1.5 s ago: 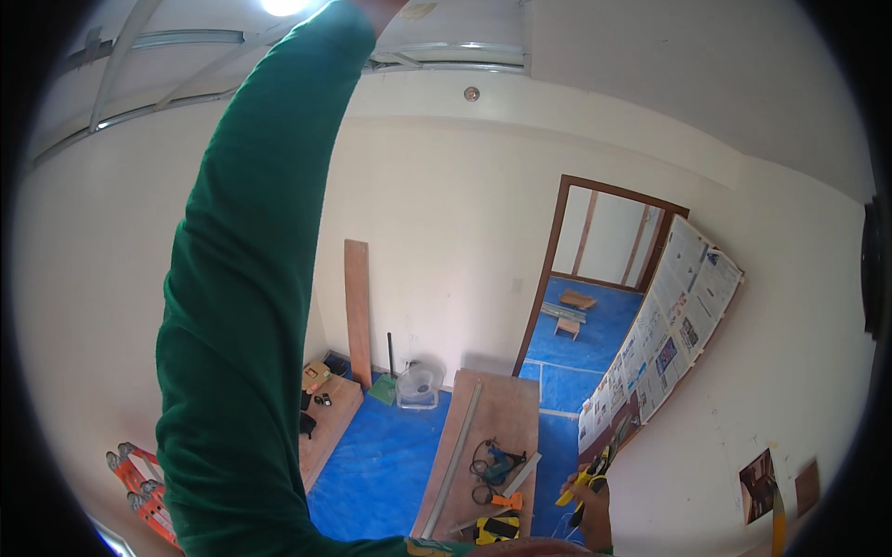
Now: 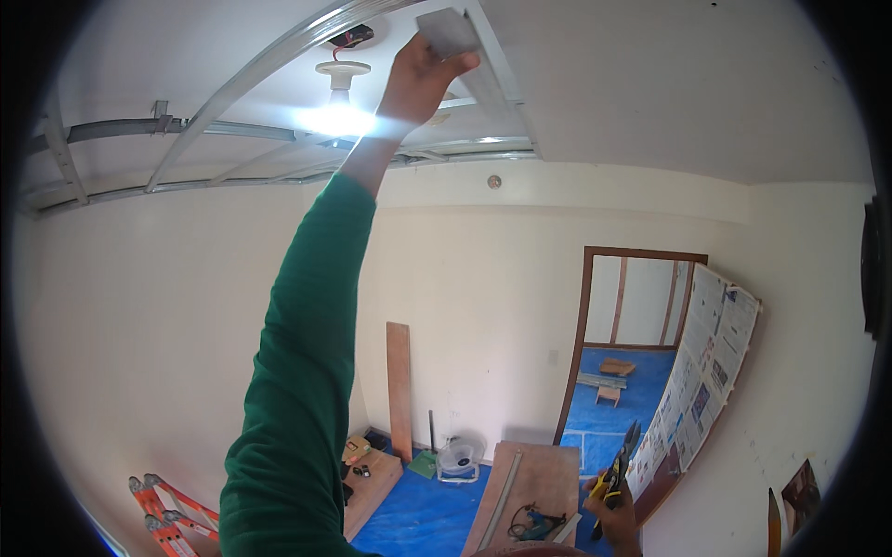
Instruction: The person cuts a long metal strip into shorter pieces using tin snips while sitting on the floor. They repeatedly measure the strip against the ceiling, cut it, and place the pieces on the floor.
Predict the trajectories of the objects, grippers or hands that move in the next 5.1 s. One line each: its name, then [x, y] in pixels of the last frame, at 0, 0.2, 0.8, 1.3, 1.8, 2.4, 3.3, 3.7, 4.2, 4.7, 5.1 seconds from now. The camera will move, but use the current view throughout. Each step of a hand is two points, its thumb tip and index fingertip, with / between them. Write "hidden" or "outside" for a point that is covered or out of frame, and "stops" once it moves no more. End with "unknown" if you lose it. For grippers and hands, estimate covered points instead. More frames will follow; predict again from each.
silver metal channel strip: [471, 63] [425, 191] [375, 496] [393, 489] [398, 491] [395, 492] [320, 534] [316, 534] [316, 531] [351, 522] [326, 530]
yellow and black tin snips: [615, 476] [613, 462] [466, 504] [451, 520] [452, 527] [447, 529] outside [470, 556] outside outside [475, 556]
left hand: [480, 57]/[462, 33] [422, 154]/[429, 129] [404, 485]/[407, 455] [414, 490]/[398, 491] [417, 492]/[401, 498] [415, 495]/[396, 500] [395, 550]/[389, 536] outside/[384, 550] outside/[382, 553] outside/[410, 552] [391, 534]/[389, 510]
right hand: [587, 501]/[599, 478] [587, 492]/[602, 461] [468, 535]/[468, 504] [452, 546]/[454, 515] [451, 553]/[455, 520] [448, 553]/[448, 530] outside/[474, 554] outside/[473, 551] outside outside outside

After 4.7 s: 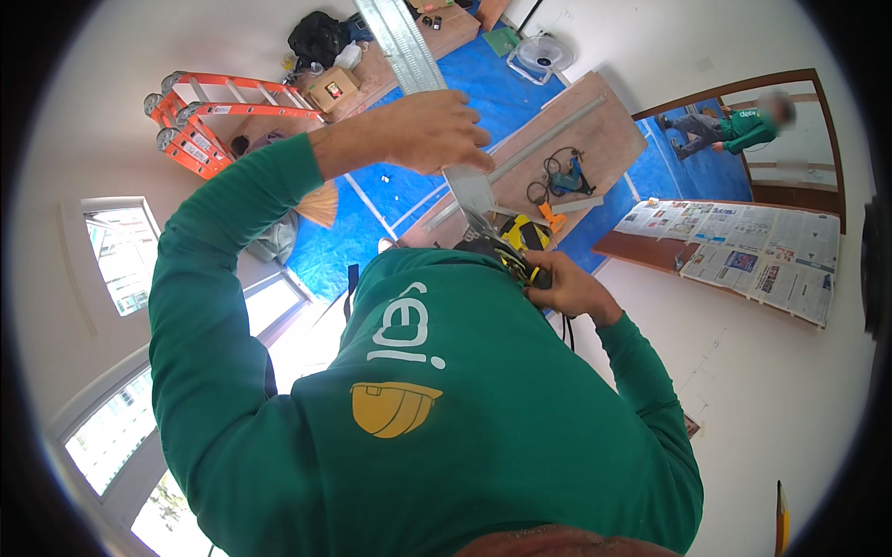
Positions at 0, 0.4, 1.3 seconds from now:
silver metal channel strip: [425, 91] [384, 100] [382, 132]
yellow and black tin snips: [511, 256] [558, 222] [511, 99]
left hand: [446, 165]/[485, 165] [480, 132]/[493, 93] [512, 129]/[519, 61]
right hand: [528, 297]/[513, 272] [534, 256]/[538, 228] [532, 132]/[544, 109]

